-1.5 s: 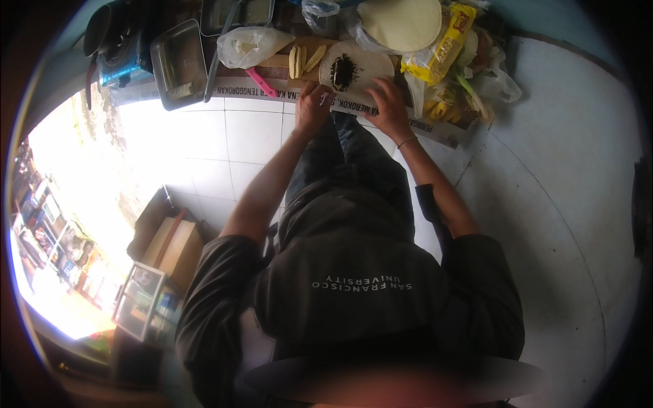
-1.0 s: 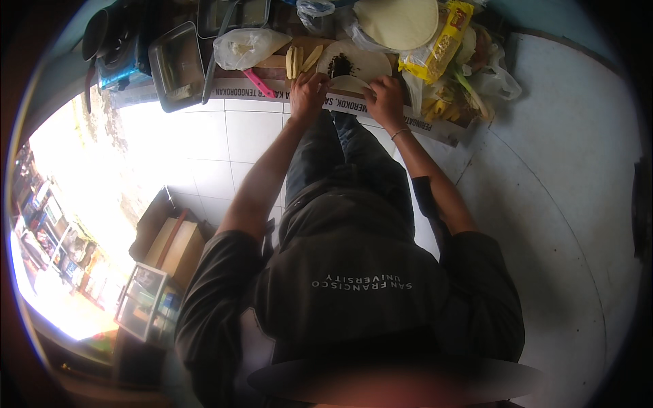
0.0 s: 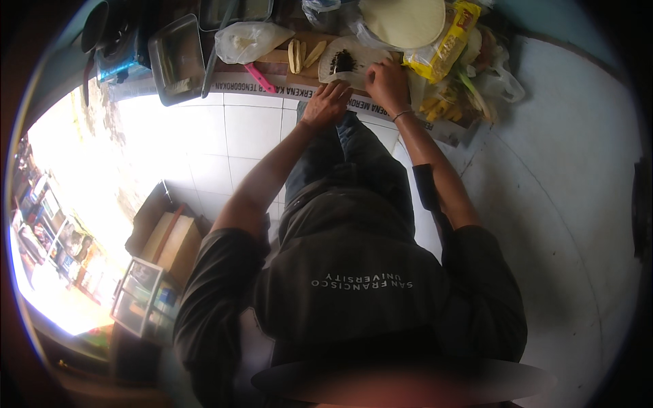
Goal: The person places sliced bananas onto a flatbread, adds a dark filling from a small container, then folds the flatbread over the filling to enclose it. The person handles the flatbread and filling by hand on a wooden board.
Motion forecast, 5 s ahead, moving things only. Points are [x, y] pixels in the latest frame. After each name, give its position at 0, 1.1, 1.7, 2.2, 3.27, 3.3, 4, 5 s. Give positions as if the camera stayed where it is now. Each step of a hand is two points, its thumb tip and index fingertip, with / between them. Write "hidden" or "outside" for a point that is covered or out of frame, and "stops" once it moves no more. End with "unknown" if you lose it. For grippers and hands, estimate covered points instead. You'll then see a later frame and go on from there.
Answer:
left hand: [343, 103]/[352, 90] [346, 104]/[351, 84] [347, 104]/[352, 83] [346, 104]/[352, 85] [329, 62]/[346, 52] [329, 61]/[347, 52] [327, 61]/[342, 51] [345, 97]/[339, 83]
right hand: [369, 74]/[371, 75] [355, 48]/[357, 37] [352, 64]/[352, 61] [355, 77]/[349, 75] [338, 98]/[351, 82] [337, 96]/[351, 82] [346, 88]/[357, 74] [368, 91]/[365, 80]

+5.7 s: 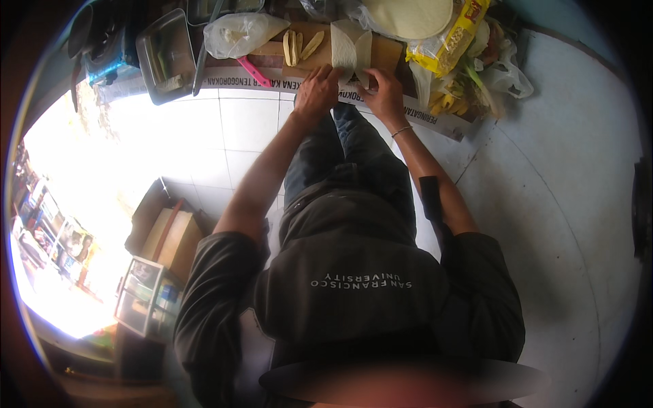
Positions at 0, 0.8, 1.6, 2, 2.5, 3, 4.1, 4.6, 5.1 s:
left hand: [335, 83]/[342, 73] [338, 83]/[332, 55] [336, 81]/[330, 56] [333, 80]/[329, 58] [341, 85]/[337, 73] [338, 87]/[345, 76] stops

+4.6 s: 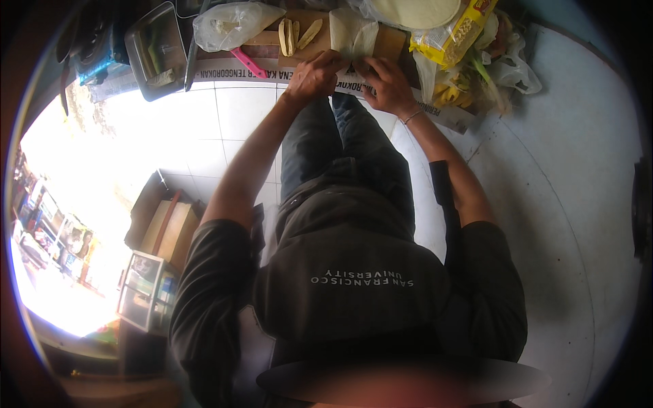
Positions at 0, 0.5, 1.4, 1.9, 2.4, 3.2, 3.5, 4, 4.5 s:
left hand: [333, 72]/[347, 63] [330, 75]/[346, 65] [338, 63]/[338, 54] [332, 63]/[335, 58] [336, 73]/[343, 62] [344, 70]/[347, 58] [350, 69]/[347, 57] [347, 70]/[346, 56] [349, 65]/[351, 59]
right hand: [366, 85]/[355, 64] [367, 80]/[355, 65] [365, 66]/[365, 61] [368, 62]/[371, 57] [368, 61]/[371, 60] [369, 70]/[358, 55] [363, 72]/[355, 58] [360, 80]/[358, 66] [359, 73]/[356, 64]

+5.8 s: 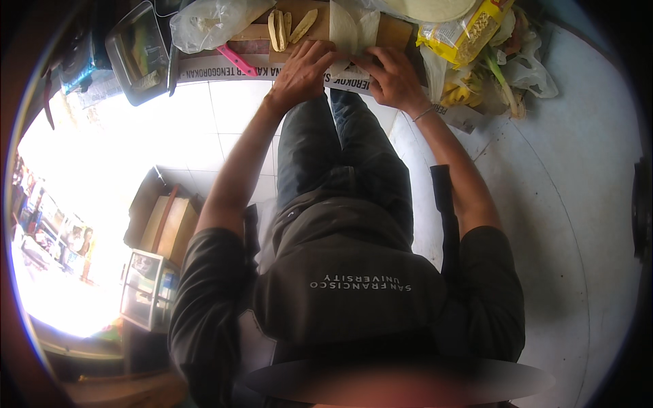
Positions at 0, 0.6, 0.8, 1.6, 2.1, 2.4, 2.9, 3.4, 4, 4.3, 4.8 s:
left hand: [320, 66]/[343, 53] [328, 72]/[338, 64] [329, 70]/[338, 62] [334, 59]/[338, 49] [331, 59]/[339, 52] [329, 66]/[342, 57] [335, 67]/[347, 56] [336, 66]/[354, 55] [336, 58]/[348, 52] [336, 57]/[349, 53] [331, 68]/[345, 55]
right hand: [373, 75]/[351, 57] [369, 76]/[351, 59] [367, 74]/[352, 60] [359, 63]/[359, 57] [363, 57]/[370, 50] [366, 56]/[371, 53] [367, 62]/[360, 54] [367, 61]/[362, 55] [368, 60]/[362, 55] [362, 67]/[359, 59] [363, 69]/[358, 58]

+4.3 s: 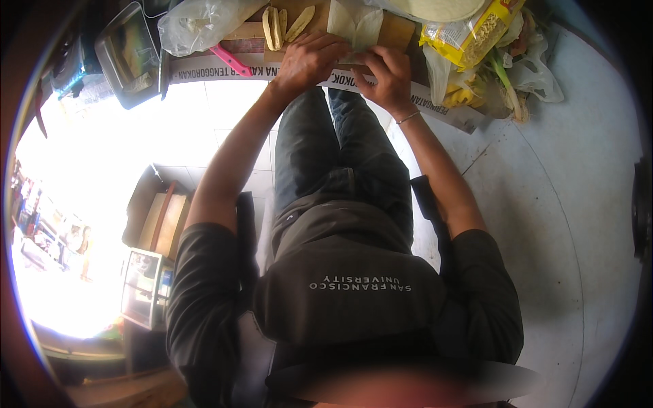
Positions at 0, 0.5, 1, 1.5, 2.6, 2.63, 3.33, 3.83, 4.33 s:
left hand: [333, 55]/[347, 50] [329, 67]/[344, 53] [329, 65]/[342, 50] [329, 53]/[339, 41] [327, 65]/[343, 54] [327, 65]/[343, 54] [336, 68]/[342, 62] stops
right hand: [361, 65]/[358, 57] [362, 67]/[357, 56] [360, 64]/[351, 50] [358, 57]/[353, 44] [367, 69]/[353, 55] [367, 69]/[353, 55] [362, 72]/[361, 66] [365, 72]/[359, 60] [365, 70]/[356, 53]

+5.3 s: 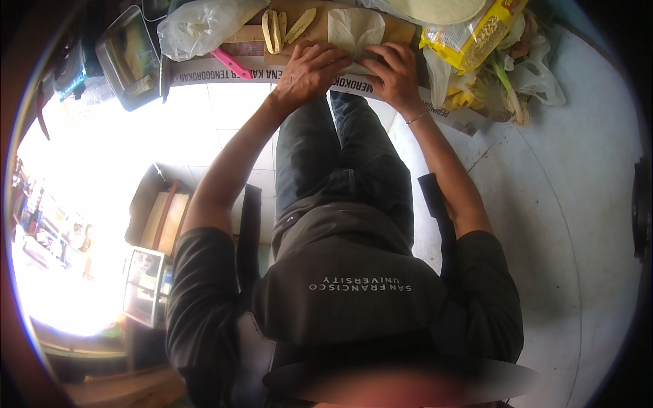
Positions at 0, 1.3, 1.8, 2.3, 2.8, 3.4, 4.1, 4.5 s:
round pale flatbread with dark filling: [355, 36] [355, 34] [355, 30] [356, 27] [358, 23] [350, 42] [340, 55] [326, 46]
left hand: [338, 73]/[350, 60] [342, 51]/[345, 38] [340, 56]/[350, 43] [338, 41]/[338, 29] [336, 23]/[340, 14] [337, 57]/[330, 36] [334, 54]/[342, 48] [312, 63]/[295, 15]
right hand: [369, 75]/[361, 61] [367, 48]/[377, 39] [360, 59]/[362, 44] [371, 46]/[370, 31] [365, 28]/[375, 14] [353, 57]/[373, 40] [342, 70]/[347, 54] [336, 71]/[340, 42]

